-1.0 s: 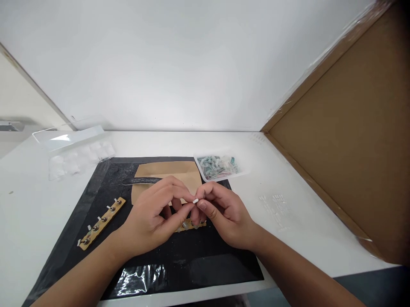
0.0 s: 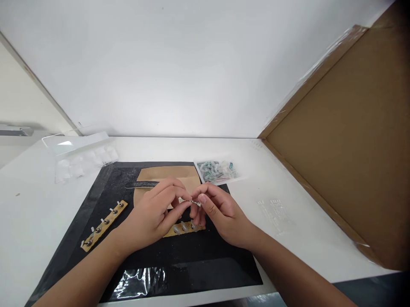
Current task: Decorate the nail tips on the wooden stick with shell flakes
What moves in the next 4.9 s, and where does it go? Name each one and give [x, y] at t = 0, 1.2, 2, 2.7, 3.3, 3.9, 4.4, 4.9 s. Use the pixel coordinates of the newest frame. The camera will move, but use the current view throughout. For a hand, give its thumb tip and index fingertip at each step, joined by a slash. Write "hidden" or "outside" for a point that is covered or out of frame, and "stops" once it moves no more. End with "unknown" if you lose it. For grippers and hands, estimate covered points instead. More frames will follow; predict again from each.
left hand: [185, 202]/[189, 204] [193, 202]/[194, 200] [189, 206]/[192, 210] [191, 208]/[191, 212] [191, 209]/[189, 213] [191, 214]/[189, 214] [187, 212]/[187, 215] [188, 212]/[188, 209]
right hand: [199, 195]/[191, 201] [198, 206]/[194, 209] [197, 206]/[198, 213] [197, 210]/[197, 215] [197, 211]/[197, 215] [196, 210]/[196, 216] [194, 210]/[193, 215] [195, 209]/[192, 214]

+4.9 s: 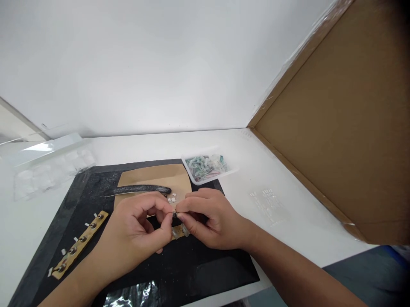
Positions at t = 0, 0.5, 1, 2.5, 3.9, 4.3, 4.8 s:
small metal holder with nail tip: [175, 214] [176, 209] [182, 196] [179, 210] [176, 204] stops
left hand: [174, 219]/[174, 216] [174, 213]/[178, 209] [176, 219]/[190, 195] [171, 212]/[178, 208] [170, 211]/[178, 206] [171, 209]/[178, 206] [169, 209]/[181, 202]
right hand: [181, 216]/[178, 221] [183, 209]/[177, 211] [186, 199]/[179, 201] [181, 209]/[182, 228] [178, 202]/[189, 223] [179, 202]/[188, 225] [183, 203]/[186, 218]

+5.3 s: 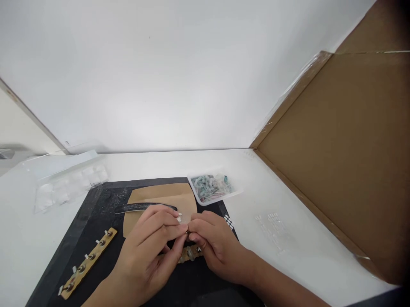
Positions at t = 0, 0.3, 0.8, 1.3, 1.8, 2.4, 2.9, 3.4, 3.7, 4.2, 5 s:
small metal holder with nail tip: [188, 230] [187, 228] [187, 227] [190, 225] [192, 231] [189, 234] [188, 240] [188, 239] [187, 236] [186, 228] [184, 231]
left hand: [179, 233]/[188, 233] [180, 230]/[189, 224] [183, 232]/[190, 226] [183, 230]/[189, 225] [186, 235]/[192, 235] [184, 239]/[189, 241] [182, 243]/[185, 248] [183, 240]/[186, 242] [185, 237]/[187, 239] [186, 235]/[187, 236] [180, 229]/[182, 237]
right hand: [191, 235]/[188, 243] [191, 229]/[188, 233] [187, 228]/[188, 227] [193, 226]/[189, 230] [199, 228]/[200, 239] [198, 231]/[204, 245] [197, 237]/[203, 247] [196, 235]/[195, 245] [193, 233]/[189, 244] [191, 227]/[183, 227] [189, 226]/[181, 227]

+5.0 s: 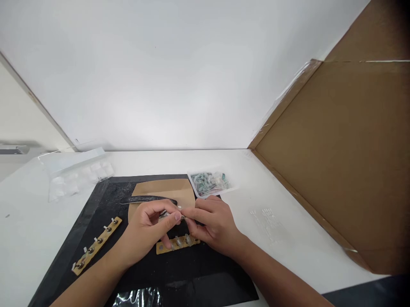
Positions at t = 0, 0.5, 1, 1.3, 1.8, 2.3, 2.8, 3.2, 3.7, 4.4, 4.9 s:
small metal holder with nail tip: [183, 217] [180, 213] [182, 211] [182, 209] [183, 207] [185, 203] [184, 205] [183, 207] [183, 209] [183, 210] [167, 240]
left hand: [179, 214]/[181, 222] [180, 210]/[180, 217] [177, 207]/[178, 215] [178, 206]/[178, 213] [180, 208]/[182, 210] [178, 206]/[178, 213] [154, 188]/[157, 190] [152, 190]/[150, 196] [150, 189]/[155, 185] [152, 188]/[156, 186] [153, 186]/[155, 187]
right hand: [187, 213]/[180, 215] [187, 210]/[180, 207] [186, 211]/[177, 207] [186, 210]/[176, 205] [185, 209]/[178, 205] [187, 205]/[178, 201] [188, 207]/[180, 202] [186, 209]/[181, 207] [183, 212]/[180, 209] [183, 212]/[183, 210] [173, 236]/[170, 238]

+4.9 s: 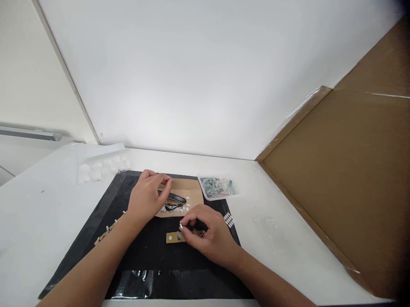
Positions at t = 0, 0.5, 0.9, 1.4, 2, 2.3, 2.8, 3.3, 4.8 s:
small metal holder with nail tip: [181, 228] [170, 238] [168, 239] [170, 237] stops
left hand: [170, 181]/[171, 182] [170, 183]/[172, 183] [170, 183]/[172, 183] [170, 183]/[172, 184] [171, 184]/[172, 184] [171, 185]/[173, 185] [172, 185]/[174, 185] [173, 185]/[174, 186] [168, 186]/[151, 159]
right hand: [185, 226]/[183, 226] [170, 237]/[171, 235] [167, 239]/[170, 236] [168, 242]/[171, 236] [175, 236]/[174, 236] [174, 235]/[173, 236] [174, 241]/[174, 229] [188, 220]/[188, 218] [219, 188]/[216, 183]

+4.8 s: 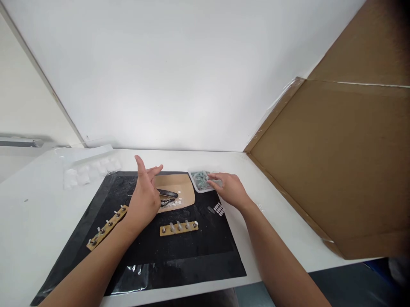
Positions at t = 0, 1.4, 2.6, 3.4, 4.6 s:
left hand: [157, 182]/[137, 157] [164, 186]/[164, 170] [165, 189]/[170, 180] [175, 194]/[180, 186] [181, 195]/[184, 196]
right hand: [209, 180]/[206, 176] [212, 171]/[211, 170] [212, 175]/[209, 170] [205, 171]/[208, 166] [187, 201]/[186, 194]

